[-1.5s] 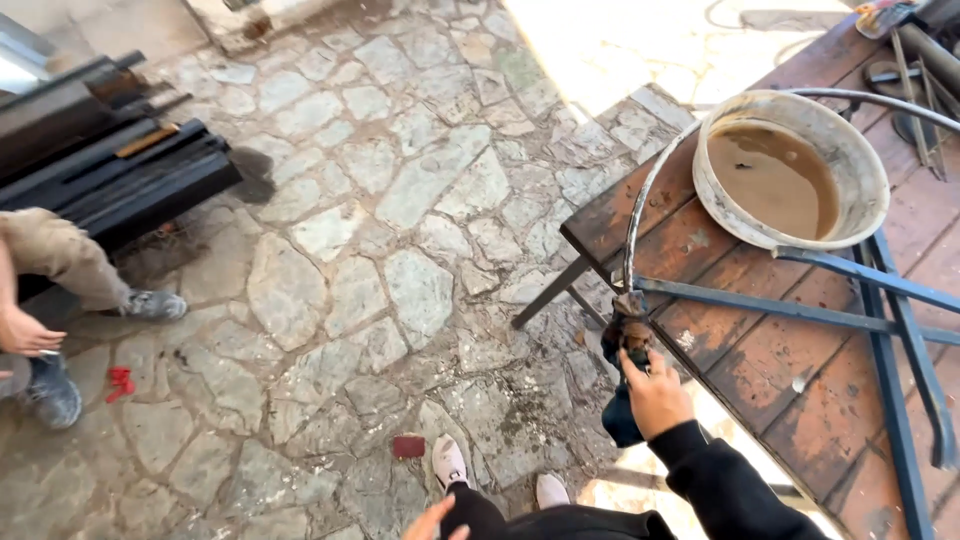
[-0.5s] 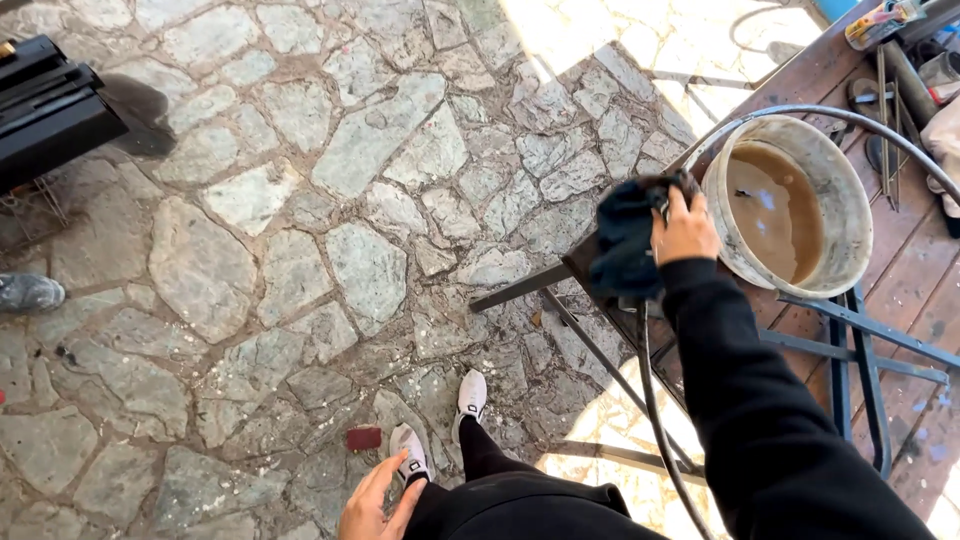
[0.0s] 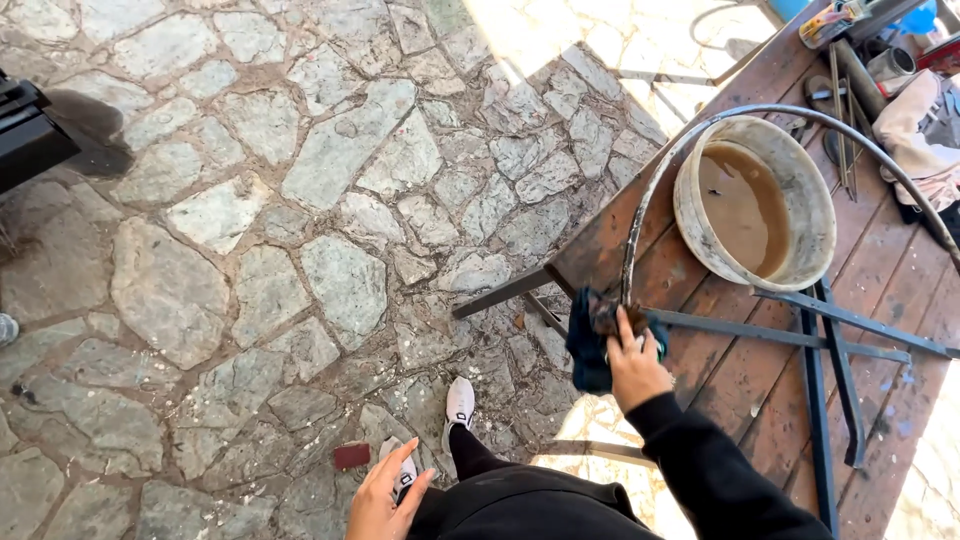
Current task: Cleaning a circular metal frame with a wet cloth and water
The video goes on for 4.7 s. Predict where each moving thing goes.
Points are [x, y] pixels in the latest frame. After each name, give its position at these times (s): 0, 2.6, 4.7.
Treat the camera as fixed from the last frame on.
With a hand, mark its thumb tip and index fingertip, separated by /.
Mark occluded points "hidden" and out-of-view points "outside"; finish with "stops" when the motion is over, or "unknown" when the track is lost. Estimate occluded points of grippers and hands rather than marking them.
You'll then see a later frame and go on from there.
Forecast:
dark blue stained cloth: [600, 337] [667, 515] outside
left hand: [428, 472]/[417, 441] outside outside
right hand: [618, 360]/[609, 332] [676, 539]/[661, 520] outside

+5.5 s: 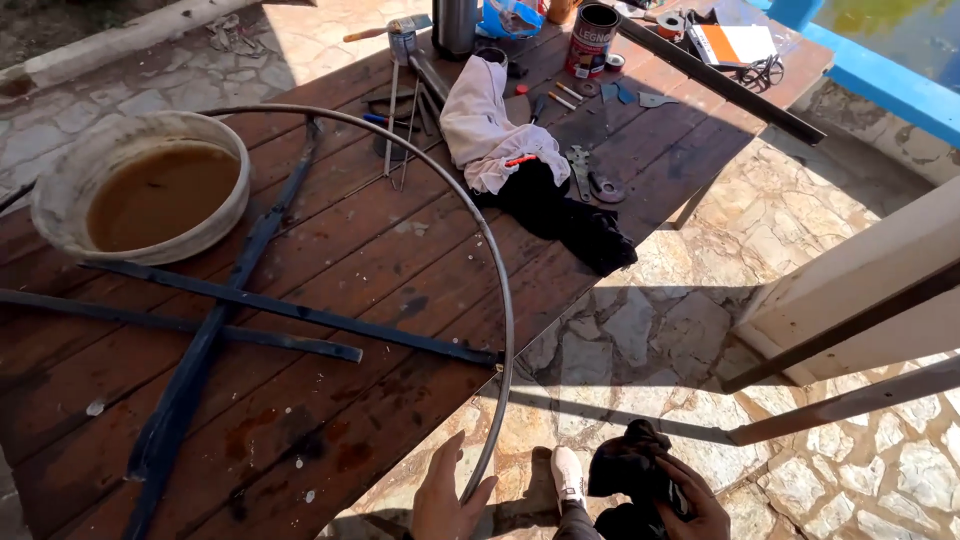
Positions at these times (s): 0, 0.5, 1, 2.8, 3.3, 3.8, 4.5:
dark blue stained cloth: [636, 472] [505, 225] [449, 199] [520, 376] [570, 281] [557, 259] [551, 194]
right hand: [652, 491]/[655, 460] [533, 212]/[517, 186] [461, 222]/[453, 199] [560, 376]/[546, 336] [618, 261]/[601, 227] [594, 230]/[575, 202] [575, 218]/[567, 185]

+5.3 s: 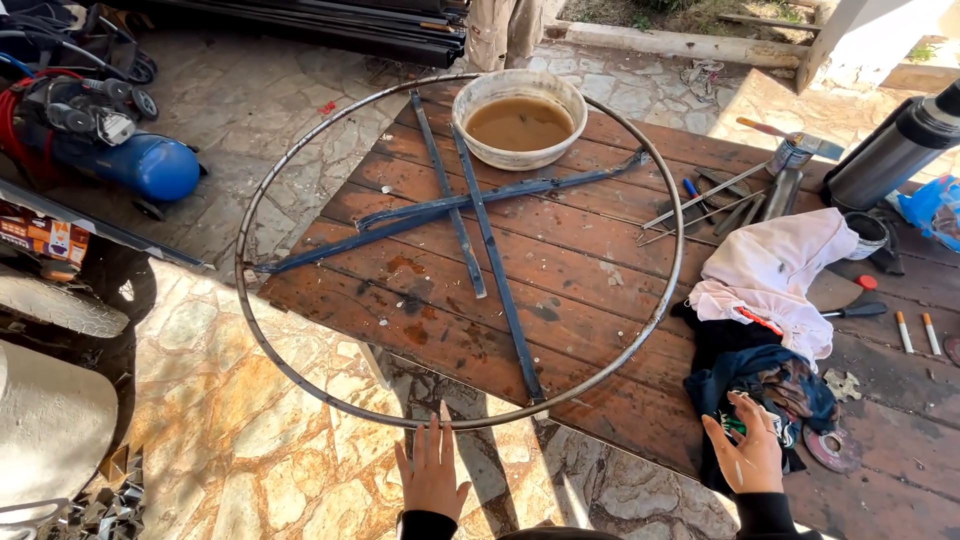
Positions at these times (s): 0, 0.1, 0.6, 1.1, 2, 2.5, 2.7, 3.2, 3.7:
left hand: [475, 481]/[448, 421] [477, 487]/[446, 422] [482, 478]/[449, 419] [480, 475]/[447, 421] [422, 434]/[401, 388] [314, 407]/[303, 369] [307, 397]/[301, 358] [321, 390]/[316, 372] [322, 390]/[313, 377]
right hand: [707, 419]/[728, 397] [704, 419]/[726, 397] [686, 413]/[701, 391] [681, 413]/[699, 395] [662, 417]/[684, 401] [599, 393]/[647, 404] [562, 395]/[616, 406] [526, 390]/[577, 399] [528, 393]/[583, 402]

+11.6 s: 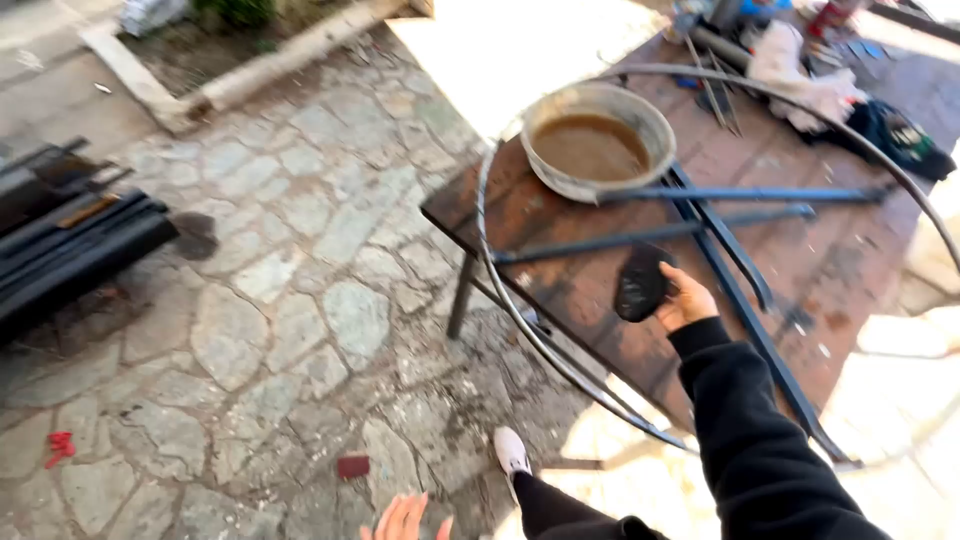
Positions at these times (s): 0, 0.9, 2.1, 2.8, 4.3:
black sandpaper piece: [641, 283] [626, 426] [739, 447] [787, 454] [762, 453]
left hand: [451, 514]/[425, 487] [581, 411]/[580, 417] [595, 402]/[575, 401] [594, 409]/[563, 405] [606, 415]/[583, 420]
right hand: [662, 264]/[655, 261] [623, 438]/[612, 422] [729, 455]/[775, 483] [768, 470]/[819, 482] [757, 462]/[805, 492]

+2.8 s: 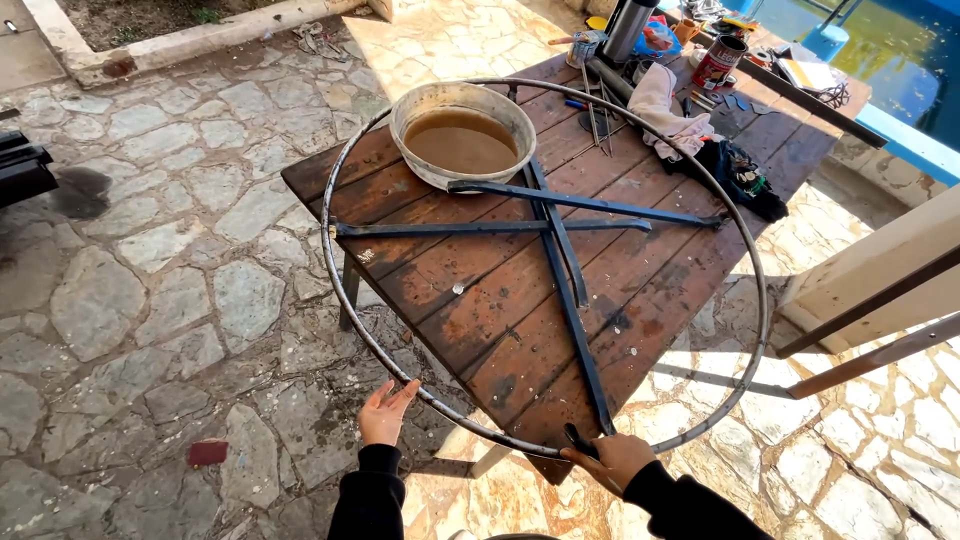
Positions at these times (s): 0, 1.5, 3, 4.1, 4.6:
black sandpaper piece: [581, 441] [568, 443] [453, 390] [351, 331] [357, 321]
left hand: [415, 386]/[394, 384] [428, 395]/[413, 400] [289, 432]/[316, 432] [212, 439]/[228, 425] [208, 448]/[224, 434]
right hand: [560, 455]/[603, 469] [560, 451]/[597, 481] [442, 378]/[472, 425] [346, 383]/[348, 314] [348, 369]/[354, 305]

